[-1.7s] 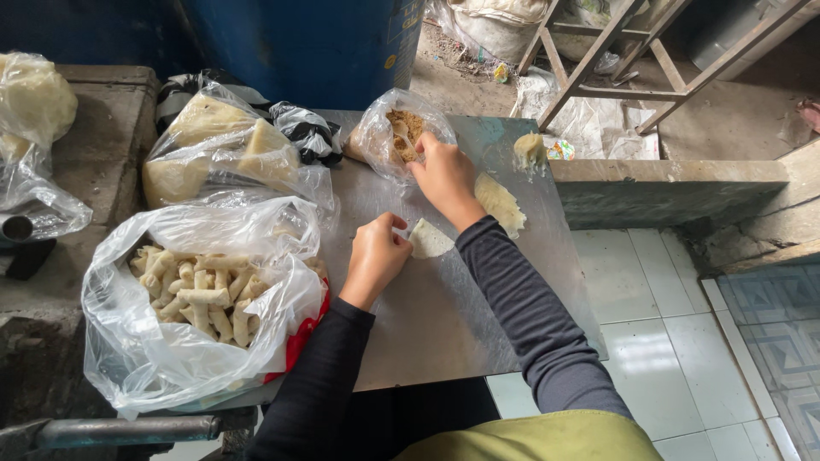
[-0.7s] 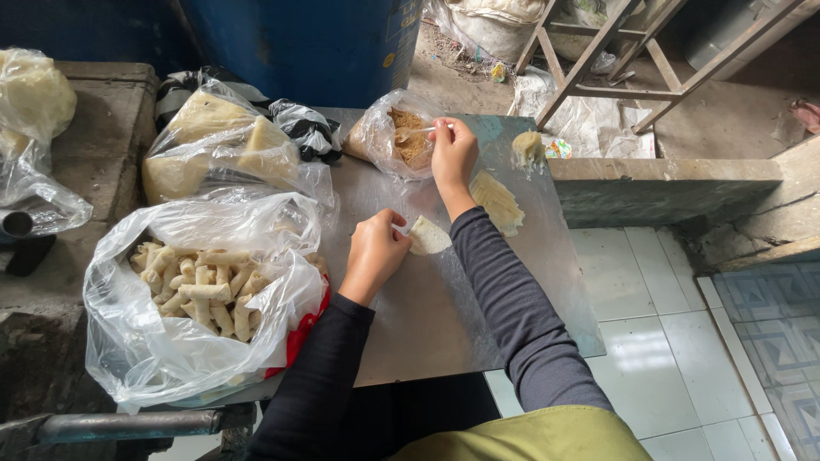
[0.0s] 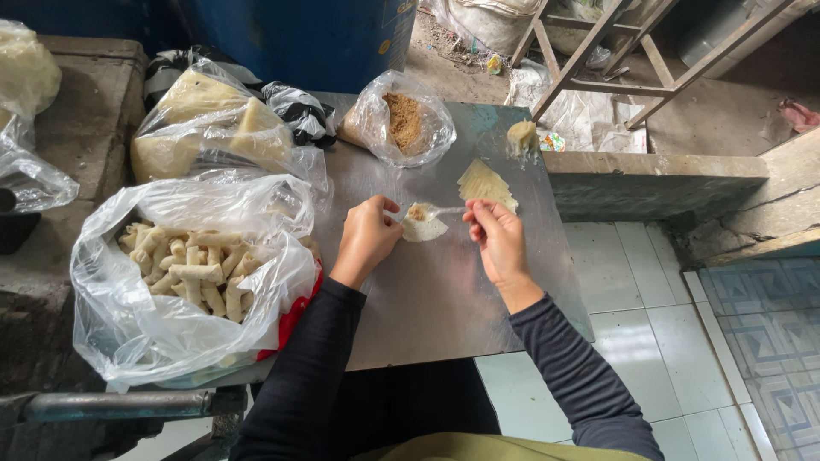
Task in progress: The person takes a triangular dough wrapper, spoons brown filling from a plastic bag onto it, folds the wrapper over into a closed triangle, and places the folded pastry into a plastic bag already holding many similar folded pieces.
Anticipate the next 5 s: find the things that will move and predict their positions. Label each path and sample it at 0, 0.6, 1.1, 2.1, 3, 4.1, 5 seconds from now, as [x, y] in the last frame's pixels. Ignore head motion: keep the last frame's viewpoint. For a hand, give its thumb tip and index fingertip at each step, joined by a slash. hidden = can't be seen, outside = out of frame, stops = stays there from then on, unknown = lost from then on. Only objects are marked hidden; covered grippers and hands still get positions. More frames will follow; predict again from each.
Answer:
small clear plastic spoon: [438, 211] [434, 234] [456, 166] [401, 134] stops
left hand: [392, 224]/[392, 209] [394, 226]/[389, 207] [391, 220]/[394, 207] [413, 228]/[409, 217] [410, 239]/[411, 232] [409, 236]/[411, 235] [408, 220]/[404, 220]
right hand: [478, 206]/[469, 204] [461, 243]/[452, 237] [489, 178]/[481, 171] [433, 226]/[438, 221] [437, 228]/[435, 224] [427, 233]/[424, 220] [418, 233]/[417, 222]

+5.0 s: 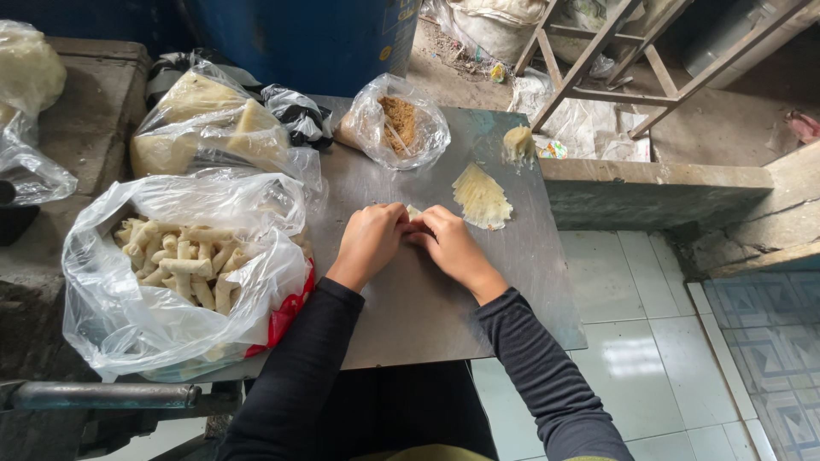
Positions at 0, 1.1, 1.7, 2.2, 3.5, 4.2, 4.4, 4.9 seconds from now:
triangular dough wrapper: [413, 215] [407, 214] [406, 213] [407, 217] [199, 252] hidden hidden hidden
triangular dough wrapper: hidden hidden hidden hidden [472, 197] [466, 192] [469, 193] [493, 192]
left hand: [405, 223]/[401, 223] [401, 219]/[402, 216] [402, 217]/[401, 213] [398, 215]/[386, 207] [239, 250]/[239, 233] [463, 207]/[455, 207] [463, 197]/[458, 192] [461, 216]/[468, 214]
right hand: [415, 237]/[414, 225] [412, 220]/[417, 214] [414, 220]/[416, 212] [413, 214]/[421, 212] [510, 208]/[488, 203] [471, 226]/[478, 208] [476, 208]/[479, 205] [503, 177]/[499, 176]

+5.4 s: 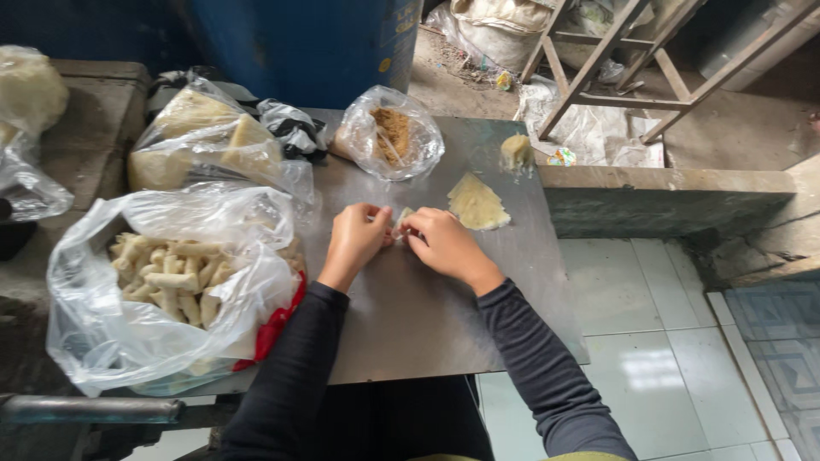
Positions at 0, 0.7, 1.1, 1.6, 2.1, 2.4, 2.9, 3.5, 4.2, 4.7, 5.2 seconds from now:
small clear plastic spoon: [388, 146] [393, 148] [394, 119] [409, 134] [443, 164] [435, 226] [423, 244] [420, 142] [388, 149] stops
triangular dough wrapper: [401, 225] [422, 233] [421, 233] [424, 232] [423, 232] [420, 233] [420, 232] [418, 232] [421, 233] [416, 228] [417, 224]
left hand: [389, 206]/[385, 216] [404, 230]/[396, 223] [409, 234]/[399, 224] [401, 228]/[398, 217] [398, 234]/[397, 220] [396, 237]/[383, 231] [394, 230]/[388, 227] [393, 234]/[382, 235] [404, 230]/[400, 230] [412, 247]/[409, 237] [412, 233]/[407, 233]
right hand: [408, 235]/[406, 229] [402, 173]/[407, 149] [400, 116]/[404, 108] [428, 118]/[422, 122] [485, 160]/[474, 160] [472, 222]/[462, 220] [453, 266]/[437, 253] [448, 152]/[440, 140] [440, 239]/[446, 234] [430, 236]/[423, 226] [424, 237]/[419, 229]

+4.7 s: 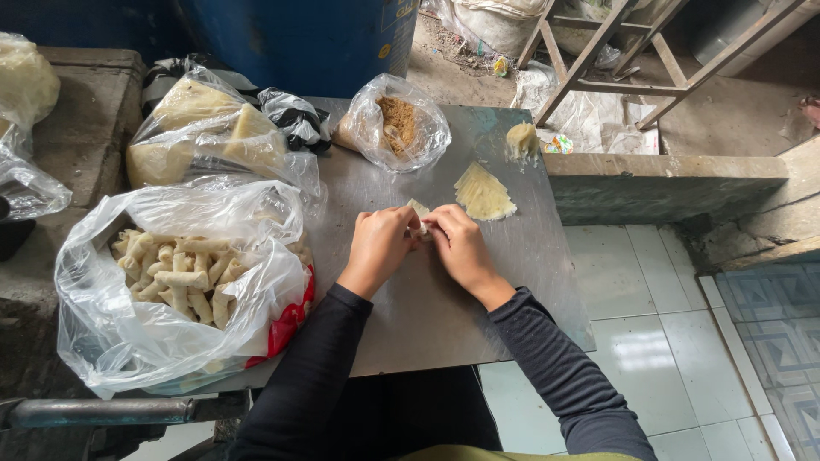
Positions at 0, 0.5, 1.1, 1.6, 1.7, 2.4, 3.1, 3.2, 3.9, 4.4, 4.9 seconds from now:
triangular dough wrapper: [419, 219] [420, 215] [417, 213] [413, 209] [413, 210] [409, 214] [412, 214] [409, 214] [412, 194] [132, 256] [142, 263]
left hand: [415, 238]/[413, 228] [415, 224]/[410, 224] [418, 228]/[407, 227] [413, 216]/[405, 212] [413, 220]/[408, 217] [412, 216]/[408, 211] [411, 215]/[403, 211] [406, 215]/[398, 213] [417, 195]/[408, 190] [137, 283]/[123, 287] [443, 259]/[447, 247]
right hand: [433, 226]/[427, 217] [428, 227]/[422, 220] [431, 230]/[428, 221] [421, 213]/[426, 209] [421, 217]/[425, 210] [421, 215]/[424, 208] [418, 212]/[422, 208] [419, 214]/[424, 209] [471, 221]/[476, 206] [497, 206]/[486, 207] [481, 211]/[483, 204]

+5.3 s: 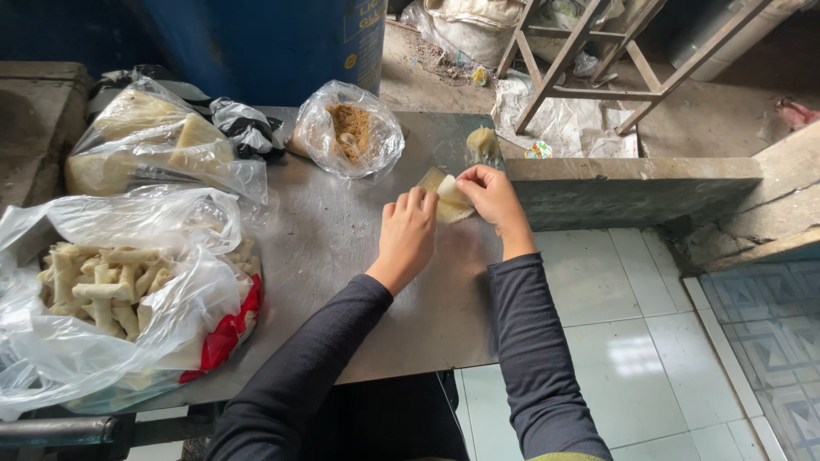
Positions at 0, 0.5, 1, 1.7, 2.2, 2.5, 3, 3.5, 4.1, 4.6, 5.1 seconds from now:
small clear plastic spoon: [348, 145] [348, 145] [348, 145] [348, 145] [356, 142] [364, 122] [380, 136] [408, 213] [394, 232] [426, 218] [366, 138]
triangular dough wrapper: [452, 192] [385, 199] [397, 226] stops
left hand: [424, 224]/[434, 199] [368, 203]/[370, 203] [376, 229]/[369, 216] [382, 231]/[375, 221] [382, 230]/[375, 221] [379, 227]/[375, 219] [375, 225]/[371, 216] [367, 228]/[366, 218] [367, 226]/[366, 215] [368, 215]/[368, 214] [382, 226]/[377, 218]
right hand: [457, 178]/[456, 180] [396, 206]/[396, 202] [414, 176]/[415, 167] [384, 195]/[371, 172] [377, 147]/[376, 139] [383, 117]/[380, 117] [417, 117]/[405, 119] [451, 204]/[440, 206] [433, 242]/[421, 236] [462, 224]/[453, 218] [395, 164]/[392, 134]

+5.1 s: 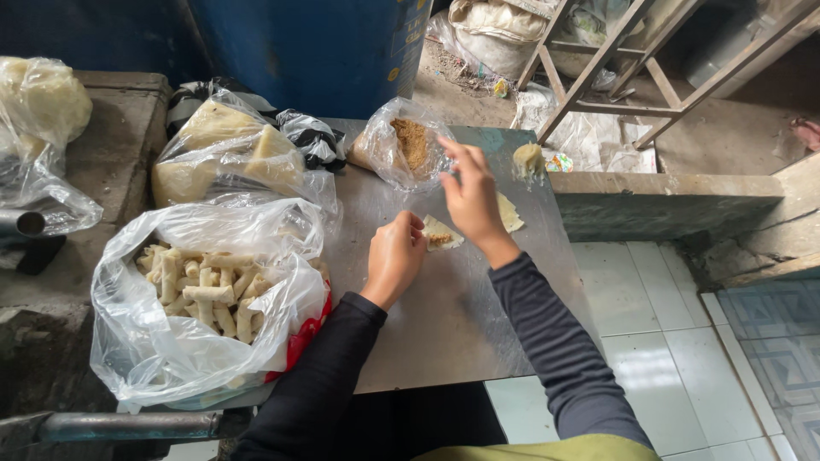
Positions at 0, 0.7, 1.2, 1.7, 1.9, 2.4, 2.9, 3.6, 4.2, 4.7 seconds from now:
triangular dough wrapper: [439, 234] [437, 234] [430, 230] [428, 231] [430, 233] [426, 224] [427, 225] [423, 220] [424, 220] [365, 200]
left hand: [422, 235]/[418, 226] [428, 242]/[425, 241] [428, 249]/[426, 243] [421, 234]/[423, 231] [421, 218]/[419, 218] [423, 227]/[421, 231] [420, 232]/[419, 228] [413, 227]/[416, 224] [419, 198]/[405, 197] [355, 208]/[340, 206]
right hand: [441, 175]/[441, 147] [456, 236]/[458, 231] [443, 242]/[438, 229] [437, 234]/[431, 229] [431, 227]/[425, 219] [434, 232]/[433, 227] [436, 231]/[437, 225] [432, 223]/[433, 217] [434, 204]/[444, 203] [476, 236]/[481, 225]

